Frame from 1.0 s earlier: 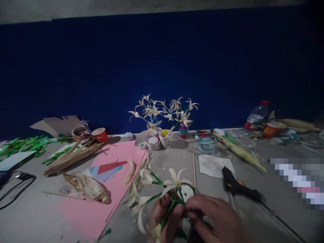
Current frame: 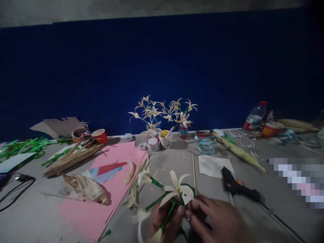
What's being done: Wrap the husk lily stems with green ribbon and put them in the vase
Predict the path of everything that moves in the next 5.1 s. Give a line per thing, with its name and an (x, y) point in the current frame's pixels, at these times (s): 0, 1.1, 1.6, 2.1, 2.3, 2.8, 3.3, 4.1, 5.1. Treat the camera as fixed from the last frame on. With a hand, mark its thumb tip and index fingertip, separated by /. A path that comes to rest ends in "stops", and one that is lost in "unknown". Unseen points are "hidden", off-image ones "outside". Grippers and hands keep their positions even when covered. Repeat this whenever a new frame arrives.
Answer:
bunch of husk lilies with green stems: (167, 196) (169, 193) (175, 187) (172, 190) (170, 190) (167, 190) (164, 189) (161, 188) (168, 191)
green ribbon on a roll: (187, 193) (187, 193) (187, 193) (187, 193) (187, 193) (187, 193) (187, 193) (187, 193) (191, 220)
left hand: (180, 206)/(181, 207) (177, 199)/(173, 197) (161, 184)/(160, 188) (186, 203)/(184, 196) (186, 198)/(184, 197) (185, 196)/(183, 193) (182, 193)/(181, 190) (171, 206)/(178, 190) unknown
right hand: (193, 210)/(189, 212) (194, 205)/(191, 208) (196, 196)/(200, 204) (195, 201)/(195, 207) (194, 200)/(196, 206) (193, 201)/(195, 208) (198, 196)/(191, 196) (206, 206)/(194, 201) (202, 204)/(188, 206)

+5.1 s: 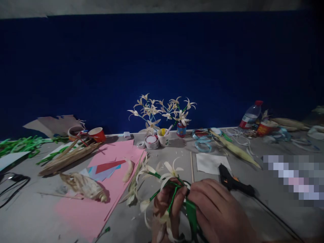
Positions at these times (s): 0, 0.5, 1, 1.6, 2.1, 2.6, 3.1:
bunch of husk lilies with green stems: (167, 187) (172, 189) (174, 189) (179, 189) (180, 182) (177, 177) (174, 176)
green ribbon on a roll: (191, 213) (211, 209) (215, 208) (216, 218) (218, 218) (207, 211) (210, 209)
right hand: (200, 199)/(187, 201) (203, 194)/(203, 199) (194, 194)/(202, 199) (194, 204)/(195, 207) (197, 203)/(197, 203) (201, 198)/(200, 198) (195, 196)/(200, 198)

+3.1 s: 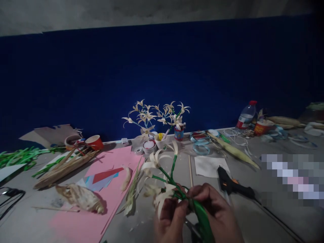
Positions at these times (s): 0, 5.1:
green ribbon on a roll: (202, 217) (191, 199)
left hand: (185, 198)/(178, 196) (177, 198)/(172, 191)
right hand: (190, 203)/(196, 204) (194, 198)/(192, 198)

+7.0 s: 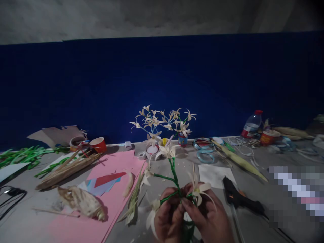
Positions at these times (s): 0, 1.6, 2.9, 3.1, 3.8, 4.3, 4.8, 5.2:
bunch of husk lilies with green stems: (176, 185) (176, 188) (130, 180) (95, 178) (138, 185) (163, 188) (166, 192) (166, 193)
green ribbon on a roll: (189, 226) (185, 227) hidden hidden hidden (179, 218) (183, 221) (182, 235)
left hand: (181, 204)/(180, 198) (182, 207)/(185, 203) (142, 191)/(139, 187) (123, 184)/(119, 178) unknown
right hand: (183, 196)/(186, 195) (180, 204)/(182, 199) unknown

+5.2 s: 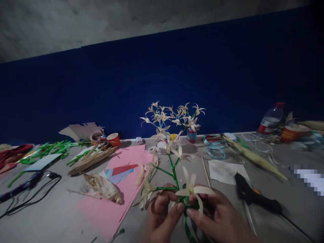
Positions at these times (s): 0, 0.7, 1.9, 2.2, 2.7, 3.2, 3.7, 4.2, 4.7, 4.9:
bunch of husk lilies with green stems: (175, 182) (173, 183) (169, 186) (165, 183) (172, 175) (166, 176) (171, 178) (168, 174) stops
green ribbon on a roll: (190, 219) hidden (196, 206) (194, 205) (199, 204) (195, 207) (197, 206) (193, 200) (191, 206) (190, 201)
left hand: (178, 203)/(175, 199) (176, 202)/(172, 195) (180, 197)/(178, 190) (180, 205)/(180, 204) (180, 196)/(180, 193) (177, 194)/(175, 189) (182, 205)/(176, 191) (182, 193)/(175, 187) (181, 196)/(177, 194) (181, 196)/(178, 198)

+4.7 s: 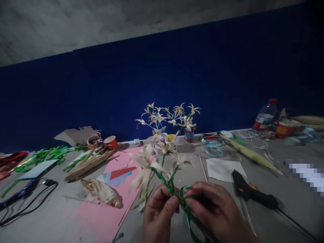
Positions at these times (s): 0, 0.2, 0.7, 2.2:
bunch of husk lilies with green stems: (165, 177) (163, 176) (166, 176) (158, 183)
green ribbon on a roll: (188, 206) (187, 201) (189, 203) (183, 194)
left hand: (177, 196)/(174, 195) (178, 196)/(175, 199) (176, 196)/(171, 185) (176, 207)/(179, 207)
right hand: (188, 200)/(185, 200) (196, 207)/(182, 205) (197, 206)/(184, 205) (192, 208)/(194, 220)

